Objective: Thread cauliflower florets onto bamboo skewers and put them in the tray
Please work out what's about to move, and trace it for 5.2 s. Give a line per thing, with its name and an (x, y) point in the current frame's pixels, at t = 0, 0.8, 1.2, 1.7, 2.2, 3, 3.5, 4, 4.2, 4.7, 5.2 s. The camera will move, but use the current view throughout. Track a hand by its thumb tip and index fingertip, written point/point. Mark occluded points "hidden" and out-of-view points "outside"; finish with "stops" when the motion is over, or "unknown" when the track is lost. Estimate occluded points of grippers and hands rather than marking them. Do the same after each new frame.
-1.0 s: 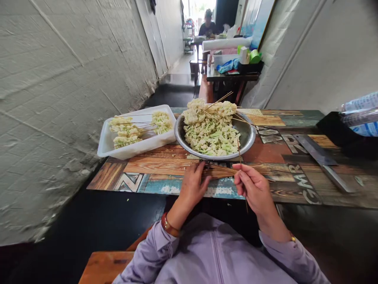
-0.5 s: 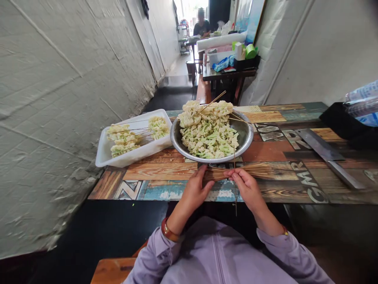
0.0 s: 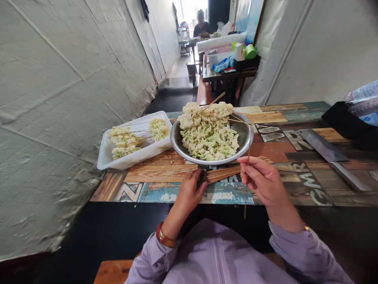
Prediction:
bamboo skewer: (247, 174) (233, 129) (231, 131) (223, 141) (222, 140) (222, 143) (222, 145) (221, 156) (222, 166) (214, 212) (210, 220)
cauliflower floret with pale green stem: hidden hidden (210, 137) (200, 134) (201, 131) (194, 130) (195, 129) (178, 151) (176, 158) (181, 172) (173, 180)
left hand: (205, 182)/(203, 170) (210, 142)/(213, 141) (213, 145)/(214, 146) (201, 129)/(199, 133) (200, 132)/(198, 130) (193, 129)/(195, 128) (194, 130)/(194, 128) (179, 152)/(177, 147) (173, 158)/(176, 154) (178, 171)/(178, 169) (174, 183)/(175, 176)
right hand: (243, 168)/(238, 160) (230, 127)/(229, 129) (228, 129)/(225, 130) (219, 138)/(212, 134) (216, 139)/(209, 133) (216, 142)/(209, 131) (216, 143)/(208, 135) (219, 149)/(214, 138) (216, 162)/(211, 149) (203, 194)/(194, 180) (197, 200)/(187, 182)

